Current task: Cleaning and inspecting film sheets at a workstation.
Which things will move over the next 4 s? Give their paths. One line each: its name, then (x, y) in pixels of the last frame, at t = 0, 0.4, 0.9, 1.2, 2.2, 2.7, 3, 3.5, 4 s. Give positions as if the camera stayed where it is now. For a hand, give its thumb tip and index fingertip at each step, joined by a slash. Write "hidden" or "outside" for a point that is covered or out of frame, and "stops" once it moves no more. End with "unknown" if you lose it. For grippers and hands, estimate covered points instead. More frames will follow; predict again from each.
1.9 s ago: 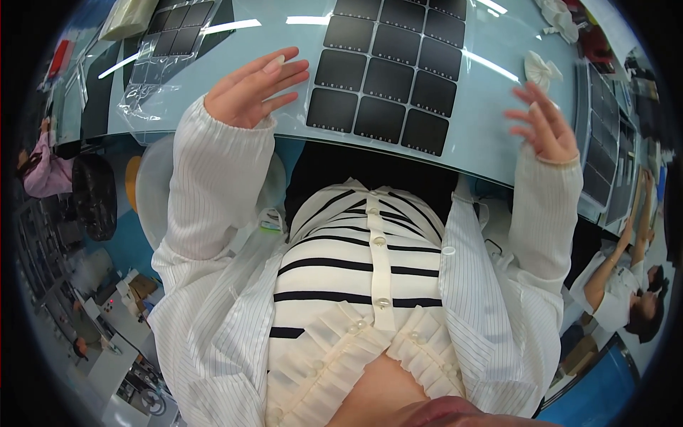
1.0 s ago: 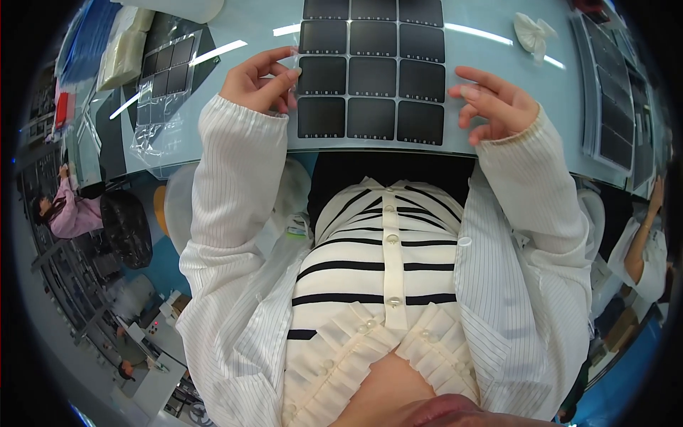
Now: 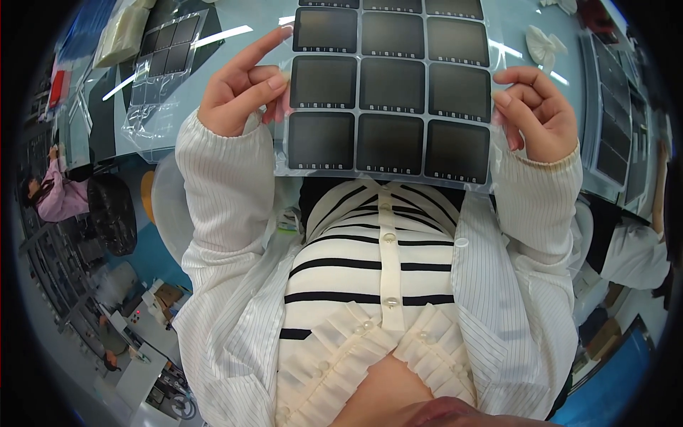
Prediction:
film sheet with black-framed panels: (392, 37) (383, 35) (383, 35) (379, 38) (385, 32) stops
crumpled white wiping cloth: (544, 48) (544, 48) (541, 46) (463, 85) (444, 104) (561, 50) (559, 71) (401, 124) (528, 43)
left hand: (278, 82)/(292, 35) (294, 68)/(299, 35) (304, 67)/(305, 39) (302, 71)/(301, 43) (310, 69)/(306, 38) (302, 61)/(302, 30) (297, 59)/(299, 33) stops
right hand: (501, 95)/(497, 79) (479, 69)/(475, 57) (540, 44)/(548, 35) (481, 93)/(483, 72) (468, 105)/(456, 89) (569, 57)/(571, 41) (564, 79)/(571, 61) (427, 121)/(414, 102) (534, 47)/(539, 29)

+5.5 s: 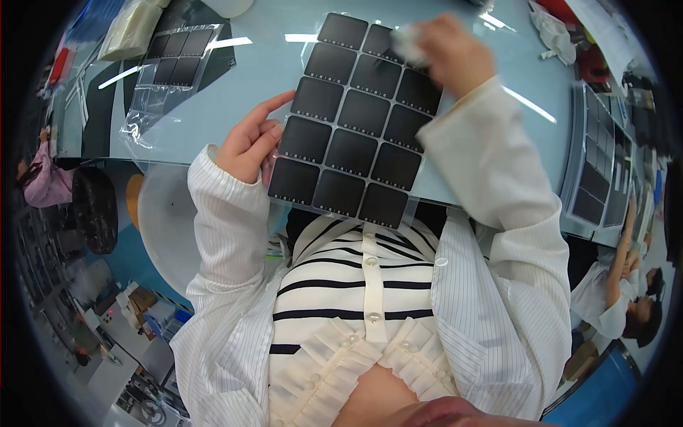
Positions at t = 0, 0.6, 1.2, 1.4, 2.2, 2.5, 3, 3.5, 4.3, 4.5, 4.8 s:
film sheet with black-framed panels: (363, 112) (405, 106) (418, 128) (477, 136) (592, 155) (587, 155) (588, 155) (600, 159) stops
crumpled white wiping cloth: (409, 45) (540, 99) stops
film sheet with black-framed panels: hidden hidden hidden hidden hidden hidden hidden hidden (353, 100) (382, 126) (406, 148)
left hand: (276, 129)/(288, 98) (328, 144)/(332, 107) (362, 184)/(351, 131) (362, 170)/(359, 122) (361, 134)/(363, 112) (359, 134)/(364, 115) (360, 136)/(364, 117) (360, 136)/(367, 118) (310, 53)/(357, 48) (329, 69)/(359, 68) (337, 80)/(380, 82)
right hand: (432, 51)/(422, 38) (531, 175)/(536, 156) (475, 212)/(460, 220) (536, 223)/(523, 232) (594, 218)/(587, 222) (592, 218)/(585, 222) (597, 219)/(591, 225) (633, 103)/(643, 99) (395, 242)/(372, 253) (401, 274)/(416, 219) (529, 135)/(503, 121)

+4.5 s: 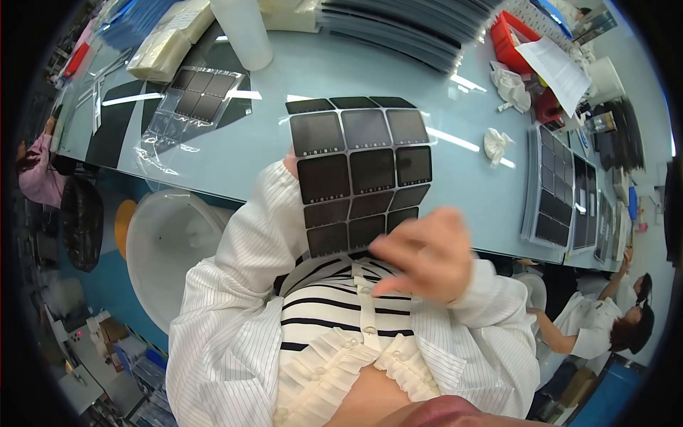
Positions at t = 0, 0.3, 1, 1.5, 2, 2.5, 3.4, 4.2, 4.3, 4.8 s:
film sheet with black-framed panels: (368, 171) (387, 188) (408, 193) (425, 192) (439, 202) (423, 195) (425, 197) (405, 194) stops
left hand: (328, 127)/(351, 128) (337, 134)/(368, 138) (320, 180)/(322, 180) (333, 183)/(333, 175) (359, 183)/(356, 176) (330, 181)/(329, 178) (327, 179)/(327, 176) (309, 181)/(306, 185) stops
right hand: (386, 283)/(395, 235) (481, 170)/(462, 164) (483, 211)/(479, 216) (500, 217)/(495, 219) (500, 233)/(498, 233) (493, 221)/(492, 219) (499, 224)/(495, 220) (484, 216)/(483, 212) stops

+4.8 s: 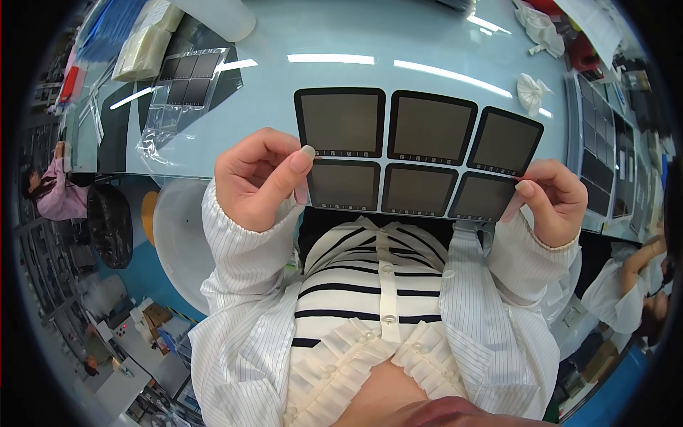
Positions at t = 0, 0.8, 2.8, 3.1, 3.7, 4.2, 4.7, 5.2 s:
film sheet with black-framed panels: (424, 163) (442, 158) (430, 167) (427, 164) (394, 162) (378, 164) (378, 165) (371, 162)
right hand: (525, 186)/(522, 181) (536, 185)/(533, 179) (528, 193)/(527, 187) (529, 197)/(525, 189) (506, 187)/(506, 181) (503, 185)/(502, 180) (502, 187)/(502, 181) (498, 191)/(498, 182)

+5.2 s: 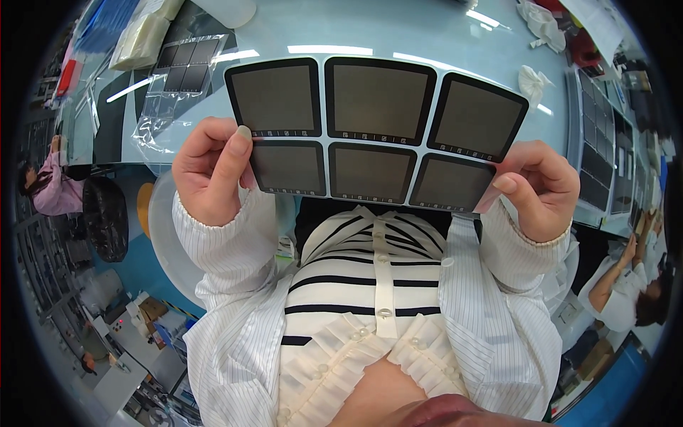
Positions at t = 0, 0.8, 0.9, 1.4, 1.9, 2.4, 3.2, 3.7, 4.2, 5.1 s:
film sheet with black-framed panels: (375, 143) (465, 124) (464, 122) (474, 127) (472, 126) (478, 126) (457, 118) (433, 111) (394, 96) (435, 115)
left hand: (238, 140)/(245, 140) (334, 176)/(322, 183) (331, 174)/(318, 184) (341, 178)/(321, 194) (343, 179)/(347, 138) (343, 179)/(347, 138) (324, 180)/(327, 141) (300, 173)/(303, 135) (266, 165)/(264, 126) (302, 169)/(312, 150)
right hand: (504, 177)/(503, 169) (578, 155)/(575, 137) (573, 154)/(572, 129) (582, 147)/(591, 117) (579, 150)/(588, 119) (588, 150)/(590, 114) (574, 137)/(577, 105) (570, 125)/(569, 90) (556, 107)/(550, 61) (603, 88)/(596, 54)

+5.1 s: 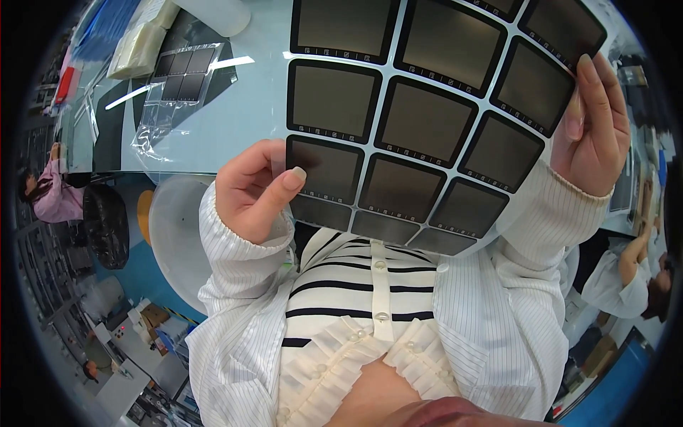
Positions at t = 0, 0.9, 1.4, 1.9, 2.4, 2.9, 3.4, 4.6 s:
film sheet with black-framed panels: (427, 121) (443, 125) (494, 142) (506, 117) (514, 89) (502, 74) (455, 49) (439, 33)
left hand: (298, 177)/(307, 158) (316, 179)/(323, 161) (370, 195)/(374, 182) (365, 196)/(372, 182) (357, 192)/(365, 180) (344, 185)/(355, 171) (299, 167)/(312, 153) (255, 142)/(258, 91)
right hand: (596, 86)/(589, 51) (599, 92)/(591, 54) (619, 115)/(617, 88) (628, 103)/(627, 80) (636, 92)/(632, 63) unknown

